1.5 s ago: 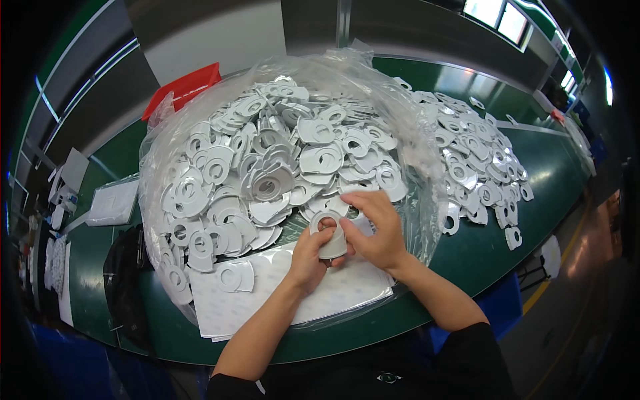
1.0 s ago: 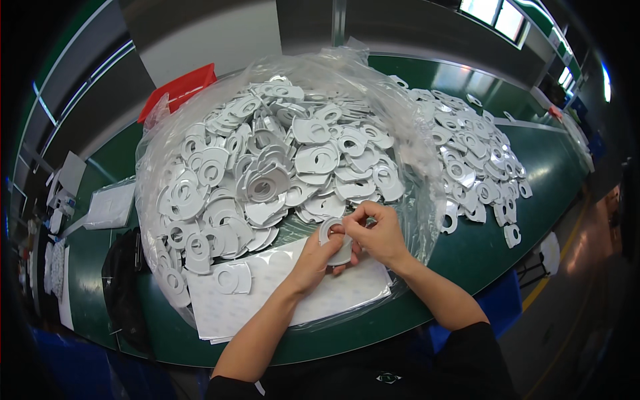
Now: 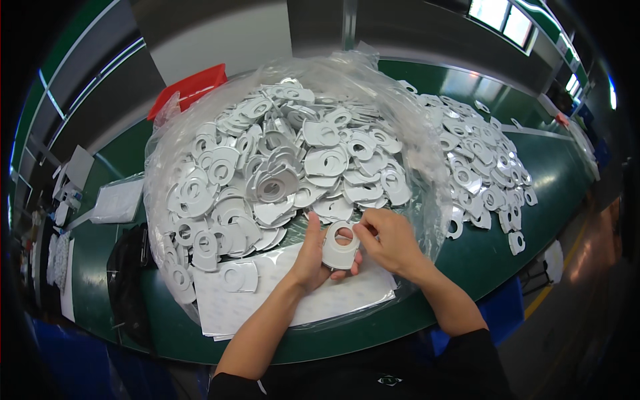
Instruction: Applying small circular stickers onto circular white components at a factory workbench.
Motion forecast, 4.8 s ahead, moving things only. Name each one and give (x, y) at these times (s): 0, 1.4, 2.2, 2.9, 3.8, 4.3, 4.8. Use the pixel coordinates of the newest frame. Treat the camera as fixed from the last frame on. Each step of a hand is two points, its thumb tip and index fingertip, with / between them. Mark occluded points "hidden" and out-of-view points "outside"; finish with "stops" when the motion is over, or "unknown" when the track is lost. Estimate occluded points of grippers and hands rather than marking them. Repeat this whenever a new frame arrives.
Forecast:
white plastic plate with round hole: hidden (283, 200) (313, 223) (319, 221) (330, 233) stops
left hand: (305, 211)/(355, 237) (290, 215)/(270, 189) (299, 216)/(319, 210) (291, 207)/(330, 205) (302, 211)/(345, 223) stops
right hand: (356, 230)/(366, 231) (346, 261)/(349, 241) (349, 262)/(352, 244) (344, 330)/(351, 319) (344, 222)/(342, 226) stops

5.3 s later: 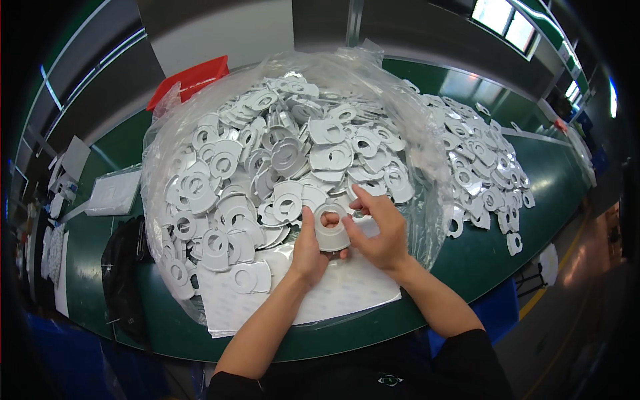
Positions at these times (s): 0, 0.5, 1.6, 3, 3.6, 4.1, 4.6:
left hand: (301, 207)/(342, 218) (311, 209)/(356, 226) (304, 203)/(351, 233) (338, 221)/(330, 204) (303, 206)/(344, 214) (308, 207)/(347, 221) (308, 207)/(341, 222)
right hand: (349, 217)/(351, 199) (351, 214)/(353, 219) (356, 219)/(362, 224) (340, 294)/(338, 276) (352, 248)/(355, 239) (348, 223)/(354, 216) (347, 222)/(353, 218)

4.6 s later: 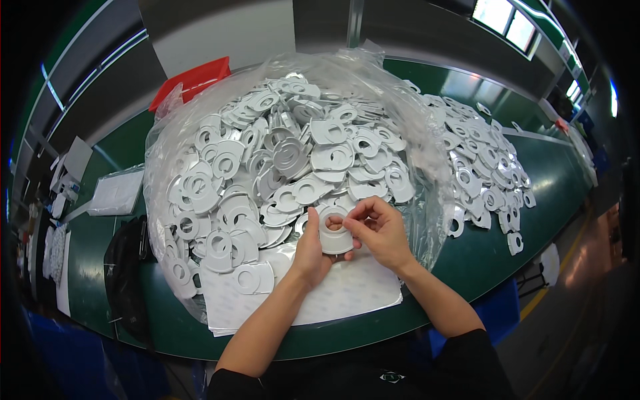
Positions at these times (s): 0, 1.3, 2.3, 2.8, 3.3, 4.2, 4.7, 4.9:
white plastic plate with round hole: (335, 230) (324, 223) (340, 237) (446, 143) hidden hidden hidden hidden
white plastic plate with round hole: hidden hidden hidden (321, 220) (319, 216) (329, 219) (333, 226) (334, 226)
left hand: (309, 207)/(342, 222) (294, 208)/(333, 206) (306, 207)/(351, 228) (315, 203)/(312, 192) (321, 235)/(309, 212) (339, 231)/(333, 207) (308, 207)/(346, 217) (309, 207)/(348, 218)
right hand: (348, 221)/(353, 217) (345, 233)/(344, 203) (349, 232)/(364, 227) (447, 165)/(440, 161) (344, 308)/(338, 295) (365, 306)/(368, 301) (354, 214)/(352, 216) (348, 219)/(348, 222)

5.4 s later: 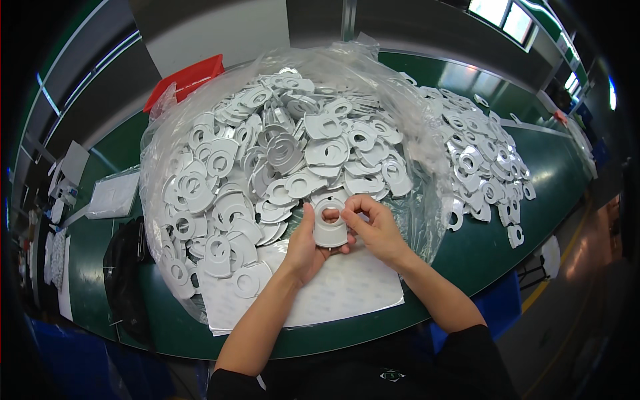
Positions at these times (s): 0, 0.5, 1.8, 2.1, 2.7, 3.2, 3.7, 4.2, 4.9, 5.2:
white plastic plate with round hole: (330, 222) (331, 223) (342, 235) (339, 234) (343, 237) hidden hidden hidden hidden hidden
white plastic plate with round hole: hidden hidden hidden hidden (279, 191) (278, 194) (282, 206) (312, 215) (331, 221) (330, 222)
left hand: (305, 202)/(345, 213) (327, 209)/(344, 217) (331, 212)/(358, 232) (300, 202)/(352, 232) (315, 199)/(358, 230) (281, 211)/(278, 196) (287, 191)/(276, 199) (283, 201)/(314, 202) (302, 202)/(342, 212) (302, 202)/(340, 213)
right hand: (344, 213)/(345, 217) (343, 214)/(345, 218) (346, 216)/(356, 219) (342, 231)/(363, 217) (354, 212)/(363, 217) (396, 174)/(391, 169) (339, 266)/(342, 244) (342, 265)/(342, 253) (347, 212)/(352, 209) (346, 214)/(351, 211)

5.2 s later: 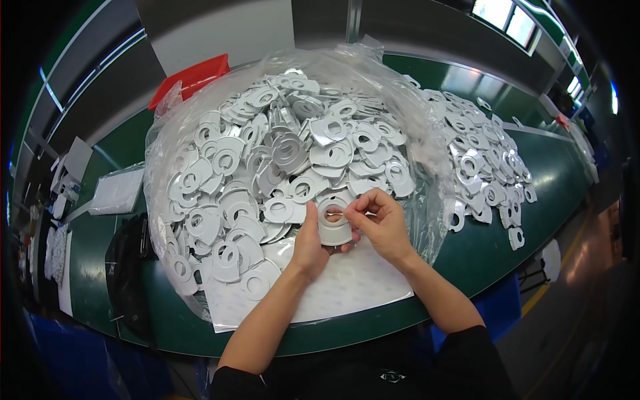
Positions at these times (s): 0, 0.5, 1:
left hand: (306, 201)/(343, 212) (306, 201)/(343, 212) (323, 205)/(340, 214)

